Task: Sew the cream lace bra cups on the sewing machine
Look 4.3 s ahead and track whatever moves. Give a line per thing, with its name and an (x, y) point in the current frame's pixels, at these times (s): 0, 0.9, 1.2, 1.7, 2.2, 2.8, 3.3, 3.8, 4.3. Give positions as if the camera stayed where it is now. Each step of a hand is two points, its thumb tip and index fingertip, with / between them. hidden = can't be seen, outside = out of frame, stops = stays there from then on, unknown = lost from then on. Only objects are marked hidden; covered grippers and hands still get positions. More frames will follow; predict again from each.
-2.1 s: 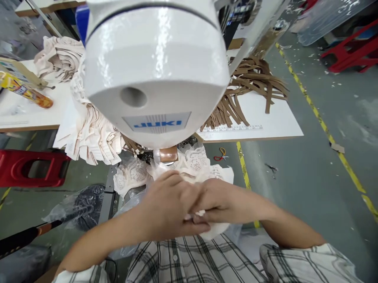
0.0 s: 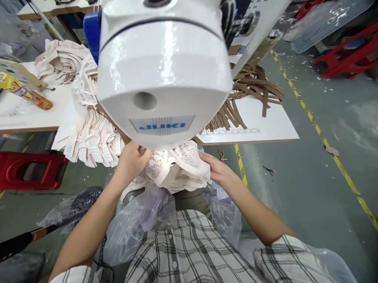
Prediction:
cream lace bra: (174, 164) (167, 169) (167, 169) (166, 169) (172, 170) (180, 176) (173, 177) (186, 170) (186, 170)
cream lace bra: (127, 181) (127, 181) (127, 181) (127, 181) (127, 181) (127, 181) (127, 182) (155, 207) (185, 205)
left hand: (149, 151)/(145, 154) (152, 154)/(141, 162) (152, 153)/(143, 160) (163, 182)/(147, 159) (154, 189)/(155, 173) (167, 184)/(172, 170) (117, 185)/(116, 190) (144, 193)/(145, 194) (188, 189)/(172, 200)
right hand: (197, 155)/(192, 154) (169, 151)/(181, 158) (170, 150)/(183, 156) (183, 156)/(190, 162) (191, 162)/(188, 164) (205, 163)/(206, 156) (170, 178)/(175, 164) (154, 226)/(176, 216) (187, 193)/(186, 184)

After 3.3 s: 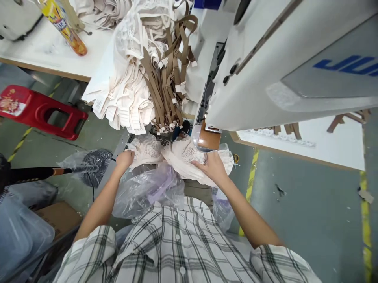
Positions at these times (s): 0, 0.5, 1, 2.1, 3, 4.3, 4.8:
cream lace bra: (195, 161) (222, 166) stops
cream lace bra: (145, 151) (185, 183) (231, 192) (217, 151) (273, 230) (201, 198) (209, 194)
left hand: (134, 151)/(131, 156) (172, 166)/(170, 168) (229, 177)/(206, 182) (195, 127)/(185, 130) (263, 238)/(274, 210) (197, 168)/(188, 180) unknown
right hand: (192, 161)/(200, 149) (178, 200)/(198, 198) (227, 181)/(222, 172) (211, 174)/(199, 166) (242, 208)/(231, 216) (217, 182)/(192, 181) unknown

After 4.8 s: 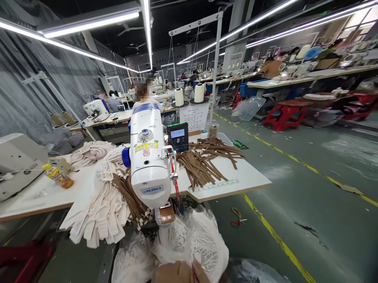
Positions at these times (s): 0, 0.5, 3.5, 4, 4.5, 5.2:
cream lace bra: (187, 278) (192, 270) (175, 227) (189, 255) (170, 232) (170, 231)

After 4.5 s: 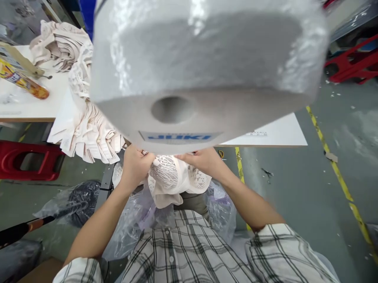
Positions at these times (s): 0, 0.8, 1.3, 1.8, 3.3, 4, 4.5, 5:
cream lace bra: (168, 175) (167, 171) (173, 172) (186, 181) (207, 163) stops
cream lace bra: (126, 177) (126, 177) (126, 177) (126, 177) (186, 211) (176, 175) (172, 173) (177, 170)
left hand: (153, 151)/(149, 158) (162, 185)/(148, 159) (154, 195)/(156, 178) (148, 183)/(147, 177) (186, 195)/(178, 207) (156, 155)/(138, 163) (152, 153)/(138, 163) (153, 152)/(148, 157)
right hand: (173, 154)/(183, 160) (185, 156)/(195, 165) (193, 164)/(193, 170) unknown

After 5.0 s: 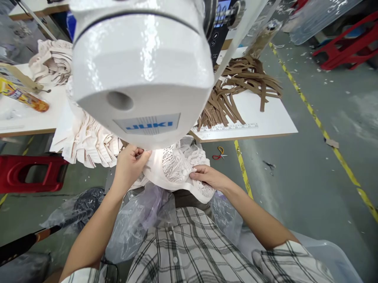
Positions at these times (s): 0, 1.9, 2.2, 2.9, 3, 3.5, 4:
cream lace bra: (174, 167) (163, 164) (167, 164) (186, 163) (192, 196) (163, 169) (165, 169)
left hand: (147, 151)/(143, 156) (152, 145)/(145, 147) unknown
right hand: (190, 176)/(189, 179) (173, 149)/(173, 141) (192, 147)/(180, 151) (206, 158)/(203, 161) (193, 189)/(193, 191) (166, 149)/(181, 156) (170, 150)/(181, 157)

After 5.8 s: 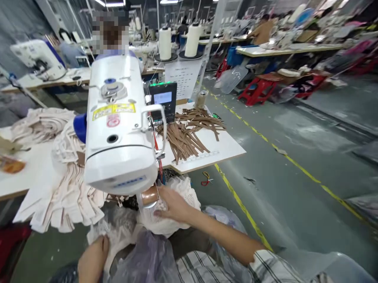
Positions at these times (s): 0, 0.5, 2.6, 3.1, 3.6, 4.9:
cream lace bra: (115, 232) (153, 257) hidden hidden (178, 222) (161, 213)
small clear jar: (202, 99) (202, 99) (165, 101) hidden hidden hidden
left hand: (109, 238)/(110, 248) (140, 239)/(149, 238) unknown
right hand: (152, 220)/(149, 198) outside/(175, 266) (165, 107)/(167, 100) (154, 95)/(155, 95) (186, 147)/(181, 142) (158, 189)/(155, 184)

